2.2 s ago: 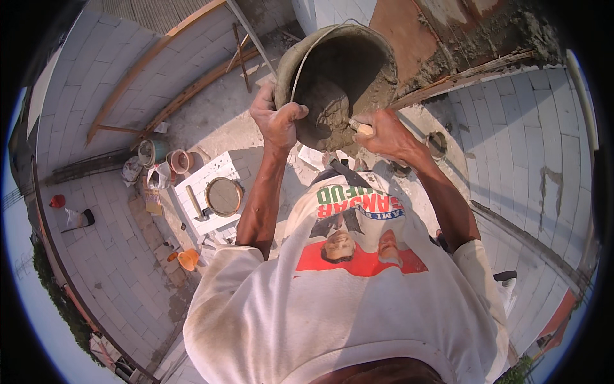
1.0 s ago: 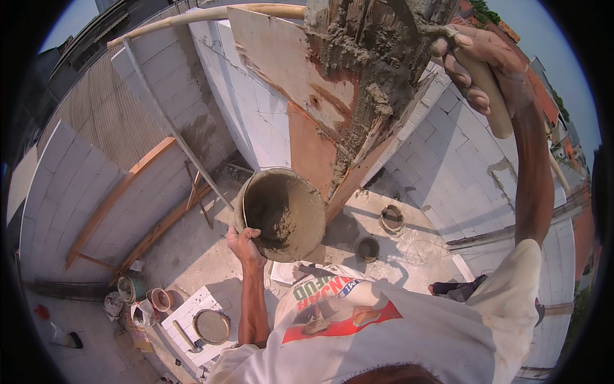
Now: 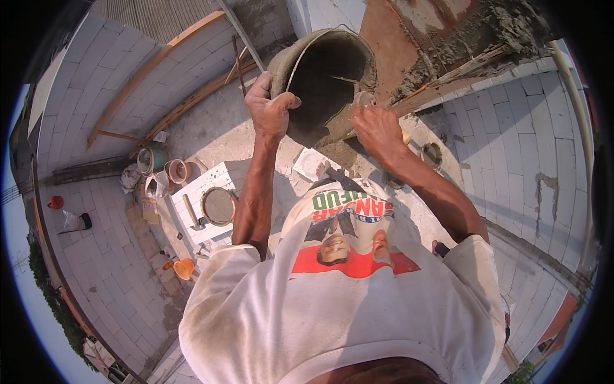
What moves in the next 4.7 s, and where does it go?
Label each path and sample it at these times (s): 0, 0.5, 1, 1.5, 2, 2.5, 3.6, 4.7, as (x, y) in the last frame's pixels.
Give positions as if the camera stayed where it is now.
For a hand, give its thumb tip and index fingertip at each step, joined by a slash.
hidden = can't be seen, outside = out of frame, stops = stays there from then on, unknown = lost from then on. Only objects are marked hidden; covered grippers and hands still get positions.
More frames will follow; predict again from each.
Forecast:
steel trowel with wooden handle: (359, 94) (362, 103) (332, 132) (376, 62) hidden (366, 92) (353, 81) (334, 129)
dark cement-coated bucket: (321, 88) (319, 87) (317, 87) (288, 88) (316, 101) (328, 89) (307, 90) (291, 88)
left hand: (288, 97)/(286, 87) (297, 123)/(290, 108) (280, 107)/(272, 100) (245, 100)/(239, 93) (286, 107)/(278, 101) (293, 94)/(286, 87) (278, 98)/(273, 95) (247, 112)/(236, 103)
right hand: (368, 121)/(365, 114) (372, 117)/(375, 114) (342, 153)/(347, 154) (414, 123)/(398, 104) unknown

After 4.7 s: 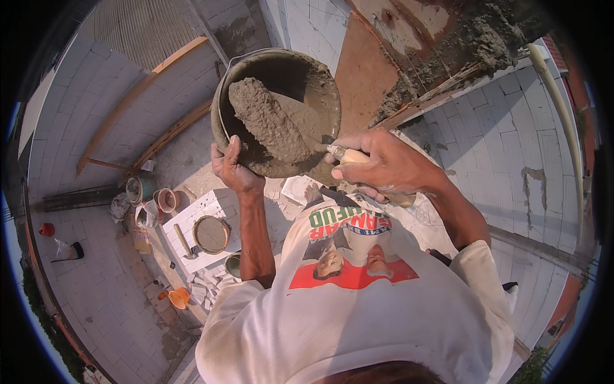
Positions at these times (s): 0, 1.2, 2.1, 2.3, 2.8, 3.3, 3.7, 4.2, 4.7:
steel trowel with wooden handle: (322, 148) (367, 189) (359, 143) (359, 142) (366, 140) (383, 159) (422, 232) (404, 248) (413, 203)
dark cement-coated bucket: (276, 112) (282, 199) (274, 185) (274, 185) (276, 178) (336, 161) (448, 170) (482, 179) (482, 179)
left hand: (236, 138)/(225, 130) (243, 217)/(244, 216) (214, 201)/(218, 202) (216, 200)/(217, 200) (225, 203)/(220, 196) (263, 183)/(264, 187) (366, 181)/(365, 181) (327, 174)/(324, 175) (264, 187)/(261, 187)
right hand: (342, 176)/(341, 170) (363, 197)/(364, 197) (365, 143)/(361, 139) (369, 141)/(363, 137) (374, 138)/(370, 133) (386, 158)/(379, 159) (423, 230)/(415, 229) (409, 244)/(402, 245) (408, 199)/(406, 203)

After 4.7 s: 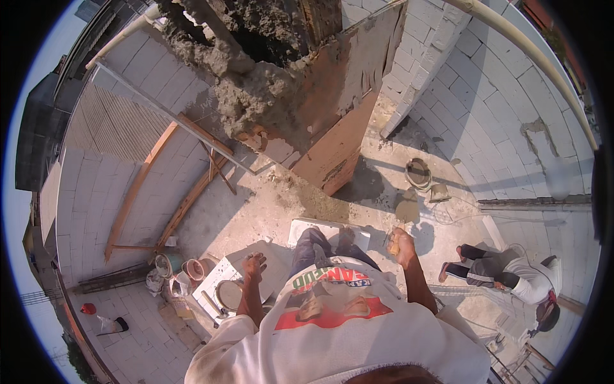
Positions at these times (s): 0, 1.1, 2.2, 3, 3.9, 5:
steel trowel with wooden handle: (402, 228) (394, 166) (374, 213) (347, 211) (258, 236) (244, 219)
orange-rimmed bucket of mortar: (229, 294) (229, 294) (229, 294) (226, 292) (258, 255) (247, 255)
left hand: (258, 252)/(257, 251) (284, 198)/(274, 189) (268, 257)/(269, 264) (228, 300)/(232, 304) (276, 254)/(273, 265) (275, 248)/(271, 255)
right hand: (395, 226)/(395, 230) (388, 171)/(386, 180) (379, 224)/(382, 222) (352, 220)/(356, 215) (271, 244)/(267, 232) (252, 238)/(252, 236)

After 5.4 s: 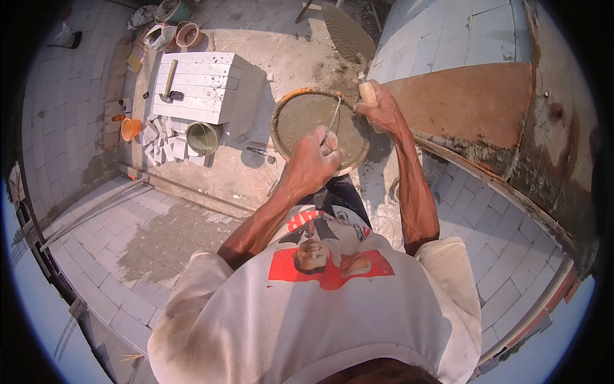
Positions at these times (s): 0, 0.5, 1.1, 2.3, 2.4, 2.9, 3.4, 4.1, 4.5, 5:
steel trowel with wooden handle: (362, 75) (347, 75) (350, 69) (367, 138) (362, 145) (343, 165) (365, 171) hidden hidden (399, 147)
orange-rimmed bucket of mortar: (319, 130) (313, 140) (313, 140) (324, 143) (324, 143) (326, 146) (335, 146) (334, 136) stops
left hand: (337, 153)/(326, 151) (308, 145)/(296, 145) (296, 159)/(299, 152) (310, 176)/(311, 160) (310, 177)/(311, 160) (292, 181)/(292, 160) (302, 169)/(297, 158) (302, 147)/(299, 147) (305, 151)/(303, 142) (315, 161)/(315, 146)
right hand: (355, 107)/(358, 90) (336, 105)/(345, 96) (331, 92)/(341, 89) (376, 150)/(383, 142) (371, 158)/(379, 151) (348, 181)/(348, 165) (370, 189)/(372, 179) unknown

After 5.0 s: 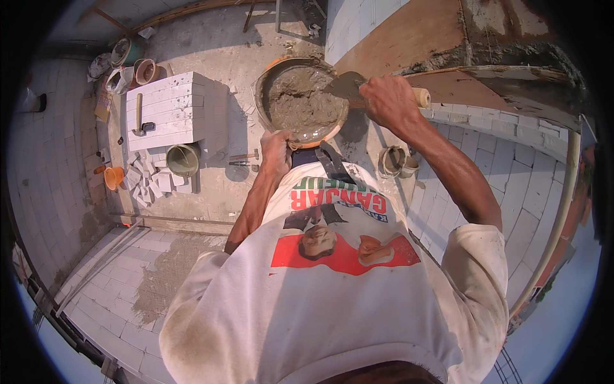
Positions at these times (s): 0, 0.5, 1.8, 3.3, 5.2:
steel trowel with wooden handle: (365, 91) (340, 118) (461, 109) (336, 117) (410, 91)
right hand: (374, 101)/(377, 100) (354, 121)/(356, 114) (475, 139)/(465, 121) (343, 121)/(349, 117) (423, 110)/(427, 96)

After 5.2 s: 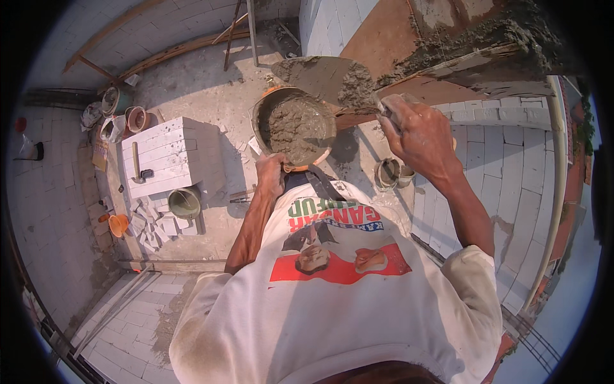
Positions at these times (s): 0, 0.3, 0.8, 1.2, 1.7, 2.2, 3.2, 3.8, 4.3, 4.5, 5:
steel trowel with wooden handle: (376, 101) (326, 115) (318, 140) (324, 139) (447, 101) hidden (337, 131) (318, 144) (368, 122) (540, 65) hidden
orange-rimmed bucket of mortar: (294, 128) (298, 130) (293, 128) (287, 128) (279, 131) (290, 125) (303, 133) (288, 126) (277, 135) (282, 127) (291, 127)
left hand: (285, 159)/(281, 150) (291, 161)/(287, 148) (288, 164)/(281, 149) (281, 164)/(274, 148) (275, 159)/(270, 146) (279, 156)/(275, 145) (290, 160)/(285, 143) (281, 160)/(276, 146) (278, 158)/(271, 145) stops
right hand: (392, 116)/(392, 101) (335, 122)/(338, 120) (324, 145)/(323, 140) (331, 146)/(327, 137) (467, 125)/(449, 113) unknown

